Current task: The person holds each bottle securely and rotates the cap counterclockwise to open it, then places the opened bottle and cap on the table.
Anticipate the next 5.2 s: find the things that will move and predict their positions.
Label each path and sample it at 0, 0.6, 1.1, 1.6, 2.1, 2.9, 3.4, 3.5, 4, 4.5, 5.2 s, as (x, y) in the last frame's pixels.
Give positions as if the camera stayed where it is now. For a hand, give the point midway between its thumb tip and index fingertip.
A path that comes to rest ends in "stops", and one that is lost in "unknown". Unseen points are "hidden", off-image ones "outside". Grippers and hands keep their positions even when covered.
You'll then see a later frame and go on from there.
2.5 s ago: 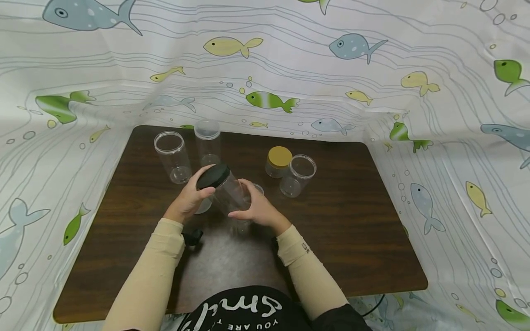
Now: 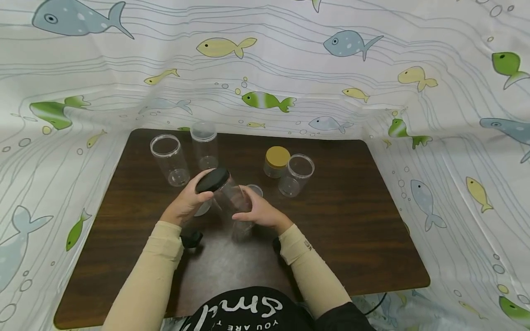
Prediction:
black lid with white liner: (213, 180) (212, 176) (215, 180) (218, 177) (220, 177) (222, 177) (218, 186) (216, 190) (220, 181) (222, 177) (220, 192)
wide clear plastic jar: (232, 204) (229, 199) (233, 206) (232, 199) (233, 201) (234, 200) (234, 211) (233, 214) (234, 206) (235, 200) (237, 221)
left hand: (211, 179) (212, 176) (214, 180) (216, 177) (207, 173) (218, 178) (206, 181) (207, 184) (216, 175) (214, 173) (218, 189)

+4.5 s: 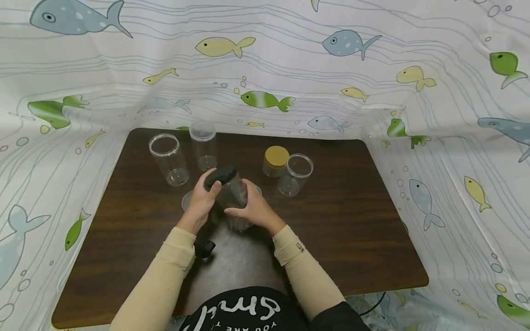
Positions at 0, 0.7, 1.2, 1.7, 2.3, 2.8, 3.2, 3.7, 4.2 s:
black lid with white liner: (221, 177) (219, 192) (220, 181) (213, 174) (197, 173) (194, 176) (198, 180) (199, 185) (209, 198)
wide clear plastic jar: (234, 200) (236, 220) (236, 207) (230, 201) (237, 195) (242, 186) (244, 175) (247, 171) (245, 162)
left hand: (213, 173) (217, 189) (216, 180) (207, 169) (189, 167) (190, 166) (196, 175) (196, 182) (205, 196)
right hand: (227, 195) (228, 211) (227, 199) (227, 197) (231, 192) (238, 182) (241, 173) (245, 164) (242, 160)

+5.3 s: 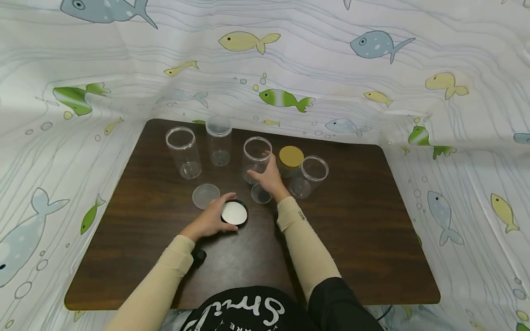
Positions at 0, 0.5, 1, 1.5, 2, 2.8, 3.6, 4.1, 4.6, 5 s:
tall slim clear plastic jar: (219, 144) (219, 144) (219, 144) (219, 144) (219, 144) (222, 145) (228, 158) (225, 173) (224, 180) (228, 185)
translucent plastic screw lid: (219, 125) (219, 125) (219, 125) (219, 125) (219, 125) (221, 127) (232, 132) (232, 147) (234, 158) (244, 169)
left hand: (231, 212) (230, 213) (230, 213) (221, 193) (211, 159) (217, 143) (224, 153) (219, 169) (218, 179) (223, 188)
right hand: (252, 161) (252, 161) (252, 160) (252, 161) (253, 161) (254, 162) (254, 162) (254, 162) (255, 166) (240, 169)

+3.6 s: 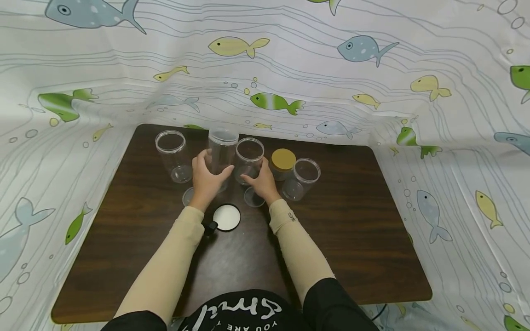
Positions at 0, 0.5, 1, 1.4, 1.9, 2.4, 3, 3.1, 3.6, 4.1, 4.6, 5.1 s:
tall slim clear plastic jar: (220, 162) (217, 177) (216, 184) (220, 189) (224, 193) (223, 200) (222, 204) (222, 203) (219, 199) (221, 205) (220, 201) (218, 200)
translucent plastic screw lid: (224, 135) (223, 151) (226, 161) (236, 172) (242, 176) (241, 177) (238, 177) (237, 176) (234, 173) (236, 177) (232, 173) (233, 174)
left hand: (216, 157) (211, 173) (210, 183) (216, 192) (220, 195) (224, 199) (225, 203) (223, 202) (218, 195) (224, 204) (220, 199) (218, 199)
right hand: (247, 165) (246, 165) (247, 170) (232, 172) (232, 172) (231, 174) (236, 173) (238, 172) (235, 174) (231, 174) (238, 173) (231, 175)

